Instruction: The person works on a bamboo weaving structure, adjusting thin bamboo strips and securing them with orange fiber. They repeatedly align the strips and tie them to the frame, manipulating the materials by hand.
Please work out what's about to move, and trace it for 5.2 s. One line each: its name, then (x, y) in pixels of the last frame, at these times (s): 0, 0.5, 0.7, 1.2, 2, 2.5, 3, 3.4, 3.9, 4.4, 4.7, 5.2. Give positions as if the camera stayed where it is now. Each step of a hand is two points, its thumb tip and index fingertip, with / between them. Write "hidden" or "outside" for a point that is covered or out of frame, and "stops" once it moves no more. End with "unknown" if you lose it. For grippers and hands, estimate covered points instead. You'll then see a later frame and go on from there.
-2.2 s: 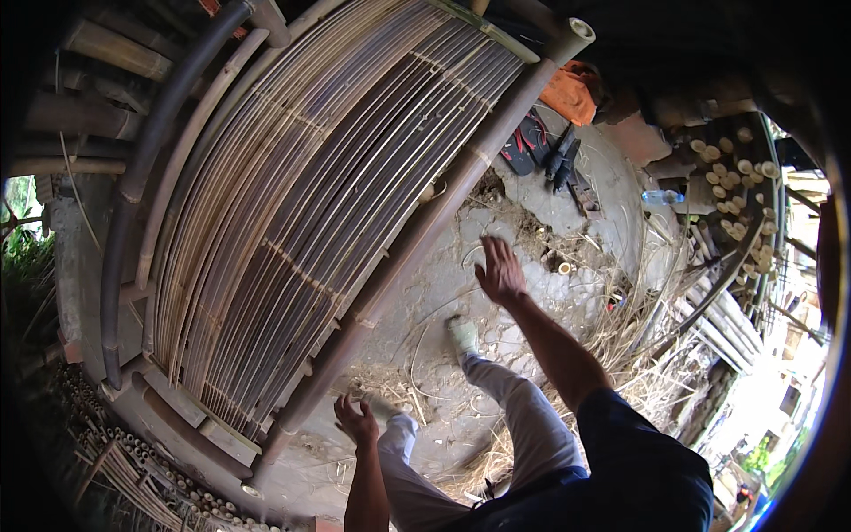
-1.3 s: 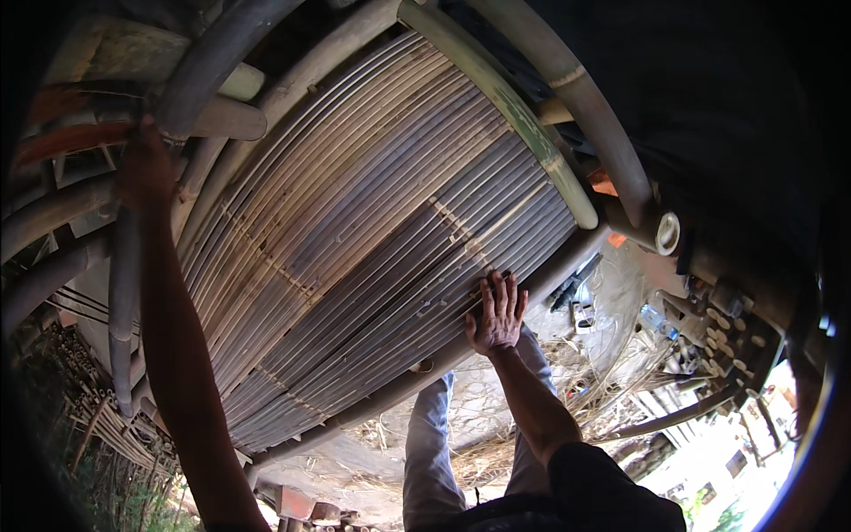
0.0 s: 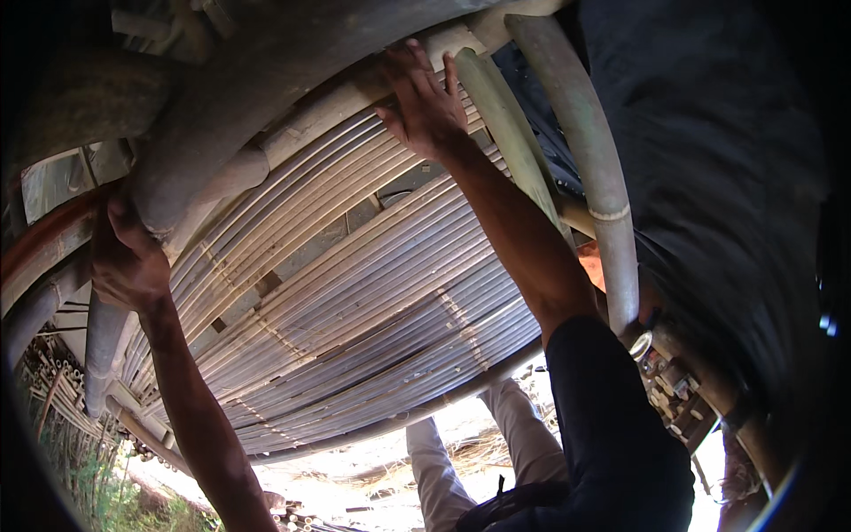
mat of thin bamboo slats: (352, 286) (374, 286) (374, 286) (374, 286) (374, 286) (362, 277) (374, 272) (373, 276) (360, 287) (346, 276) (365, 279) (360, 281)
green split bamboo piece: (515, 140) (533, 183) (527, 174) (513, 173) (519, 192) (541, 212) stops
left hand: (113, 199)/(107, 192) (106, 203)/(103, 196) (99, 210)/(96, 203) (512, 234)/(510, 164) (517, 214)/(535, 161) (342, 286)/(290, 266) (342, 285)/(295, 262) (376, 342)/(344, 321) (400, 357)/(385, 341) (411, 359)/(390, 350) (403, 353)/(382, 372) (381, 358)/(364, 359)
right hand: (384, 114)/(390, 65) (494, 182)/(503, 161) (489, 183)/(497, 156) (526, 279)/(563, 238) (532, 277)/(536, 261) (512, 275)/(537, 234) (423, 201)/(433, 152) (431, 220)/(445, 170) (443, 257)/(462, 212) (484, 312)/(504, 276) (472, 289)/(499, 250) (473, 293)/(497, 246)

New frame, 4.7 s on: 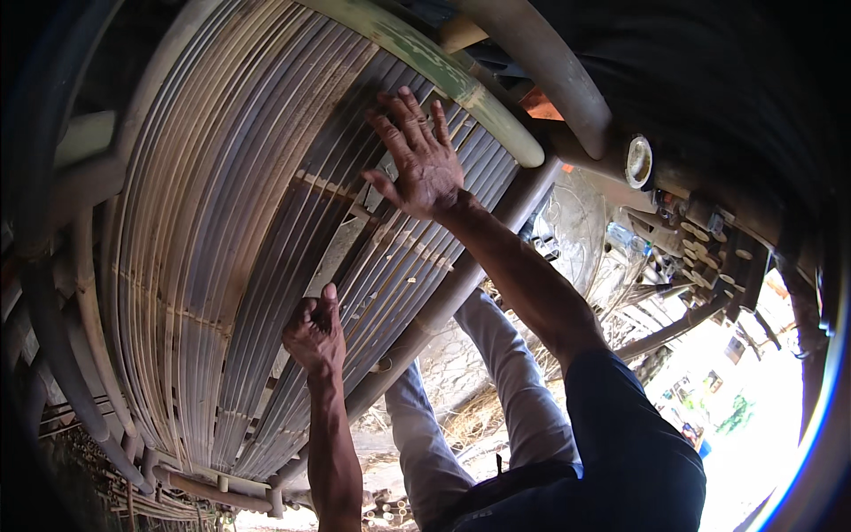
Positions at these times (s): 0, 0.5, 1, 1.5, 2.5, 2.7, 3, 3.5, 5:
mat of thin bamboo slats: (273, 226) (281, 227) (283, 233) (287, 258) outside stops
left hand: (332, 287)/(323, 320) (305, 302)/(294, 312) (410, 334)/(398, 323) (398, 344)/(398, 336) (391, 483)/(388, 479) (420, 486)/(419, 477) (399, 477)/(393, 469) (380, 489)/(367, 478) unknown
right hand: (366, 172)/(374, 111) (355, 171)/(364, 105) (387, 209)/(383, 153) (407, 237)/(404, 178) (547, 360)/(548, 358) (529, 347)/(528, 340) (495, 336)/(493, 328) (381, 460)/(378, 442) unknown

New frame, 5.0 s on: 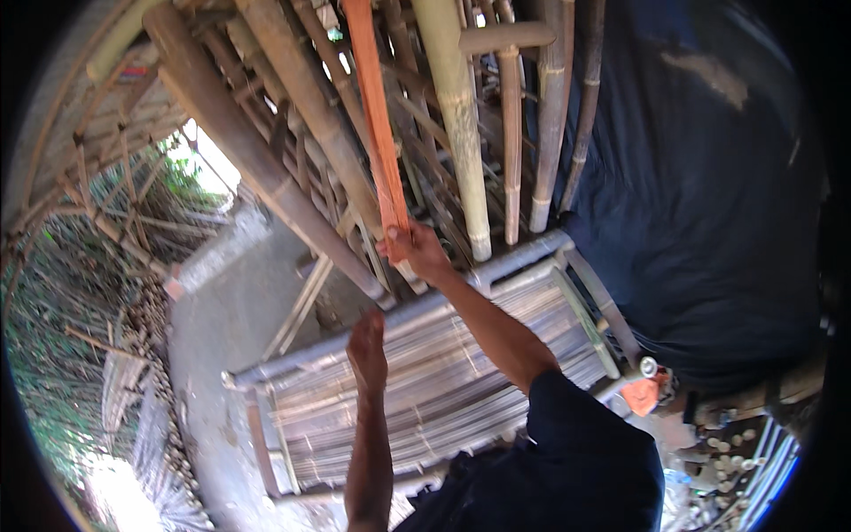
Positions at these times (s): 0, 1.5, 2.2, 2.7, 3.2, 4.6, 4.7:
orange fiber bundle: (379, 133) (449, 320) (437, 324) (409, 315) (497, 322) (427, 304) (428, 304)
left hand: (377, 321)/(377, 314) (480, 395)/(476, 393) (474, 383)/(472, 382) (444, 363)/(446, 360) (522, 360)/(519, 361) (465, 348)/(464, 348) (464, 347)/(463, 347)
right hand: (391, 229)/(387, 228) (498, 403)/(495, 397) (485, 406)/(483, 401) (537, 393)/(536, 395) (564, 465)/(569, 463) (527, 391)/(522, 375) (510, 390)/(504, 374)

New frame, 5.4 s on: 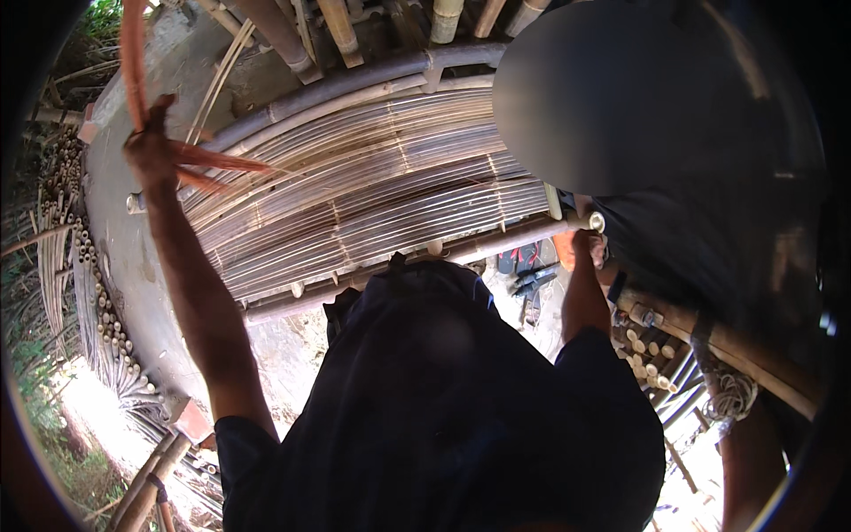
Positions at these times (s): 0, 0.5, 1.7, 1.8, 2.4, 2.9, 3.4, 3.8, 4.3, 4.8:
orange fiber bundle: (136, 93) (140, 98) (386, 105) (385, 105) (316, 144) (317, 161) (412, 159) (497, 145) (592, 268) (508, 159)
left hand: (159, 106)/(166, 99) (189, 137)/(198, 123) (405, 174)/(402, 174) (409, 182)/(405, 183) (346, 201)/(350, 205) (353, 233)/(355, 219) (439, 212)/(419, 209) (525, 217)/(517, 194) (579, 344)/(594, 320) (539, 240)/(531, 236)
right hand: (578, 235)/(586, 240) (564, 169)/(568, 185) (428, 171)/(421, 180) (430, 172)/(424, 181) (351, 252)/(361, 237) (398, 259)/(384, 259) (494, 283)/(484, 294) (492, 346)/(494, 353) (532, 385)/(533, 390) (506, 264)/(500, 240)

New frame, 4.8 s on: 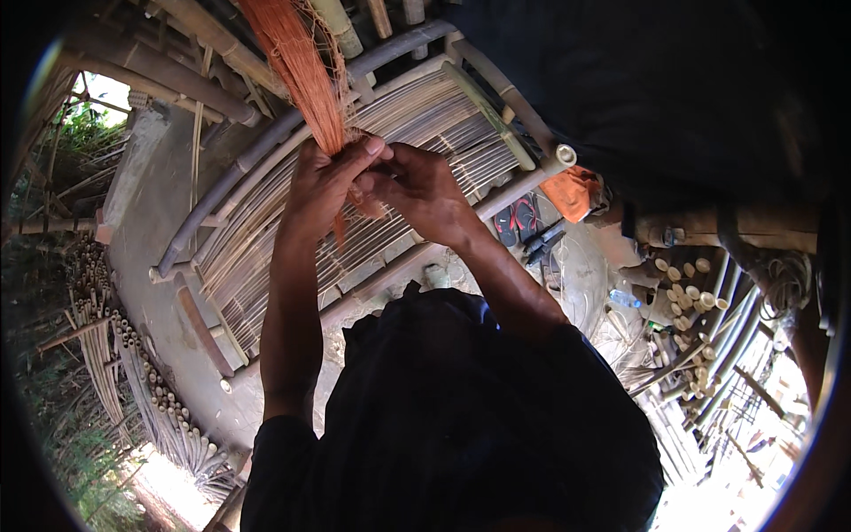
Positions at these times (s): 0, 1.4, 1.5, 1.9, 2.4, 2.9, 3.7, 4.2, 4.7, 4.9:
orange fiber bundle: (316, 100) (193, 175) (167, 187) (92, 235) (122, 215) (193, 190) (240, 167) (270, 162) (347, 117) (388, 96)
left hand: (377, 144)/(381, 148) (218, 181)/(227, 174) (189, 198)/(198, 187) (113, 258)/(110, 235) (137, 247)/(142, 229) (215, 218)/(216, 207) (288, 193)/(299, 194) (313, 175)/(331, 181) (422, 151)/(416, 144) (450, 137)/(439, 139)
right hand: (368, 180)/(362, 166) (518, 152)/(522, 159) (547, 148)/(550, 158) (601, 131)/(611, 140) (508, 54)/(502, 52) (372, 81)/(373, 62) (334, 207)/(326, 198) (391, 234)/(387, 230) (487, 294)/(488, 288) (530, 330)/(532, 329)

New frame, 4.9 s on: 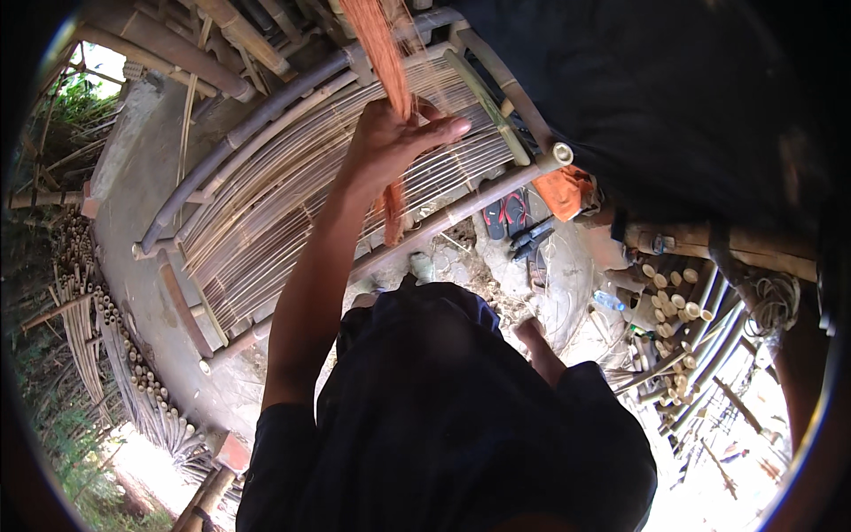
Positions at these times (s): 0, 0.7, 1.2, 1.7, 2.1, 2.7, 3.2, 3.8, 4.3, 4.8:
orange fiber bundle: (392, 80) (381, 66) (262, 119) (186, 163) (61, 227) (133, 193) (176, 171) (183, 137) (239, 111) (202, 137)
left hand: (453, 128)/(440, 128) (444, 116)/(446, 124) (321, 145)/(330, 156) (218, 174)/(234, 182) (80, 232)/(89, 234) (150, 202)/(165, 206) (199, 188)/(218, 194) (218, 158)/(231, 169) (299, 158)/(308, 172) (240, 158)/(254, 172)
right hand: (509, 325)/(511, 324) (452, 174)/(446, 169) (521, 253)/(514, 234) (513, 198)/(511, 204) (560, 206)/(563, 211) (417, 53)/(425, 49) (240, 227)/(245, 224) (473, 244)/(477, 244) (436, 212)/(429, 195) (600, 265)/(598, 259)

